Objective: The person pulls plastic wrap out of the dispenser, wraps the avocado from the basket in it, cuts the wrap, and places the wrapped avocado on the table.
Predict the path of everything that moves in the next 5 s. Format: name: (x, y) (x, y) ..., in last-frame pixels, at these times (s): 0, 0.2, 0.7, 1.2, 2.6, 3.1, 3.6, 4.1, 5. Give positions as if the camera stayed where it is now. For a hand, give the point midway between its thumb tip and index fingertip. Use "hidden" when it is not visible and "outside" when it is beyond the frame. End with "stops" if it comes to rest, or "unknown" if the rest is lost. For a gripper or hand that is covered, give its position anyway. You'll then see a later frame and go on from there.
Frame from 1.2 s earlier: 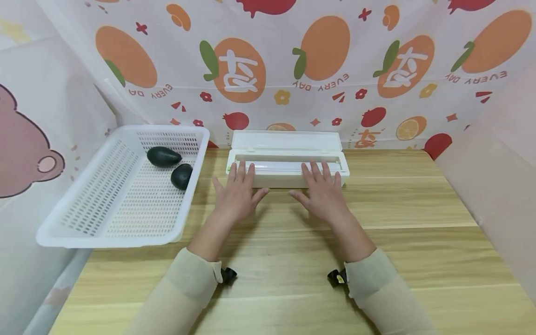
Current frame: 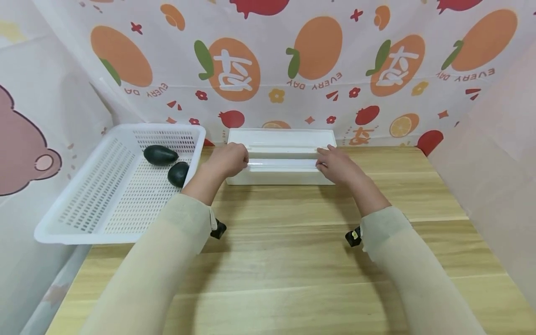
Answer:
clear plastic wrap sheet: hidden hidden (283, 162) (284, 160) (285, 159) (285, 156) (285, 153) (286, 150) (285, 146)
left hand: (229, 167) (229, 167) (230, 163) (231, 154) (230, 149) (229, 145) (227, 138) (228, 131) (225, 123)
right hand: (304, 169) (304, 167) (305, 161) (307, 158) (311, 150) (313, 148) (314, 142) (317, 138) (319, 131)

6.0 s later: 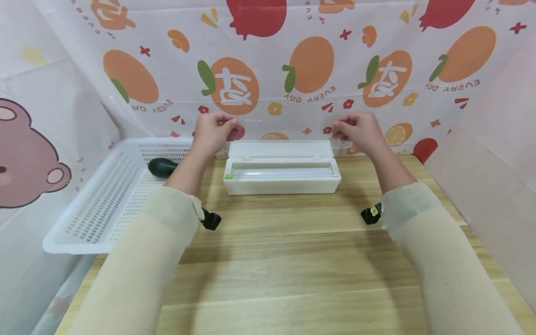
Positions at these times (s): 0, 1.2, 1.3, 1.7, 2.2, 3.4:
clear plastic wrap sheet: (284, 149) (282, 136) (282, 136) (282, 131) (284, 125) (284, 113)
left hand: (224, 120) (221, 100) (221, 99) (220, 91) (219, 78) (211, 49)
right hand: (320, 124) (321, 101) (320, 99) (321, 91) (325, 79) (334, 50)

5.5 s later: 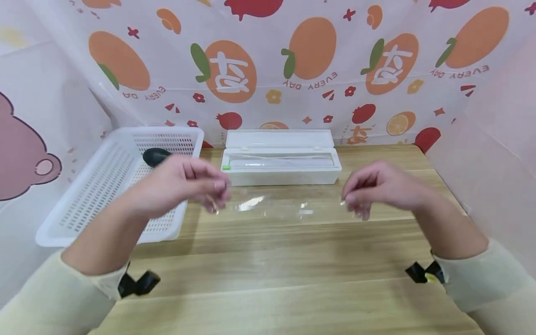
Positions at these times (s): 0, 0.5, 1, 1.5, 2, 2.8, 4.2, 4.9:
dark green avocado: hidden (179, 173) (179, 173) (179, 173) (179, 173) (179, 173) (178, 177) (169, 184)
clear plastic wrap sheet: (283, 193) (284, 222) stops
left hand: (213, 189) (228, 253) (229, 264) (223, 277) (227, 263) (173, 180) (166, 179) (163, 185)
right hand: (335, 202) (309, 257) (306, 267) (307, 265) (308, 274) (312, 281) stops

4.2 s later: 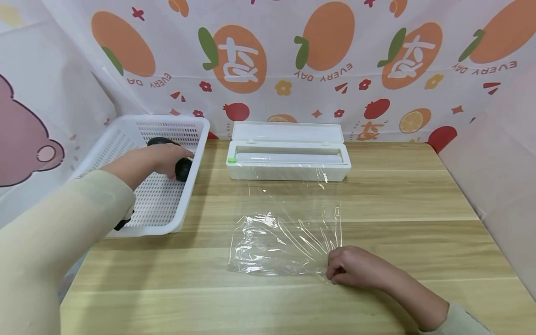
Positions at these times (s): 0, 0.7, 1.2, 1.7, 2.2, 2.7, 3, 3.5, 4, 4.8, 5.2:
dark green avocado: (182, 169) (173, 177) (173, 156) (186, 146) (246, 195) (276, 220) (286, 229) (289, 236) (287, 235) stops
clear plastic wrap sheet: (287, 222) (288, 222) (288, 223) (288, 223) (288, 222) (293, 220) (290, 217) (289, 218) (288, 216) (288, 213) (288, 210)
left hand: (170, 171) (167, 177) (162, 164) (178, 149) (235, 198) (266, 224) (274, 234) (278, 242) (276, 241) (276, 236) (278, 234)
right hand: (317, 284) (318, 283) (318, 284) (318, 284) (316, 282) (317, 282) (317, 281) (316, 281) (308, 279) (296, 271) (294, 253)

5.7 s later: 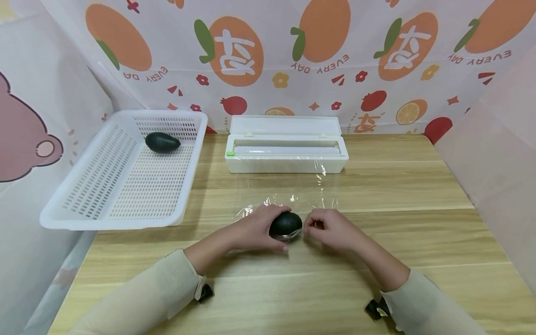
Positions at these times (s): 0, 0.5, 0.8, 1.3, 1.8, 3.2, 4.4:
dark green avocado: (285, 225) (284, 222) (284, 222) (284, 220) (286, 219) (283, 217) (284, 211)
clear plastic wrap sheet: (286, 200) (286, 198) (286, 198) (286, 196) (286, 195) (285, 191) (286, 186)
left hand: (276, 229) (275, 222) (274, 221) (268, 223) (272, 223) (270, 213) (269, 207)
right hand: (291, 232) (286, 221) (278, 222) (279, 218) (278, 217) (275, 210) (275, 199)

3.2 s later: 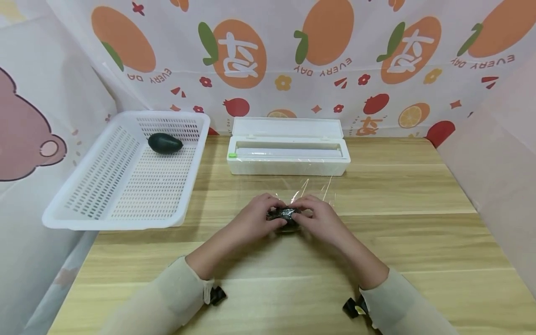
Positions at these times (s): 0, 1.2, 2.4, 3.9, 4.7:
dark green avocado: (285, 219) (286, 213) (288, 212) (286, 205) (285, 202)
clear plastic wrap sheet: (286, 193) (288, 188) (288, 187) (287, 184) (289, 182)
left hand: (272, 215) (271, 209) (273, 212) (269, 193) (274, 201)
right hand: (277, 212) (276, 201) (273, 207) (272, 197) (274, 195)

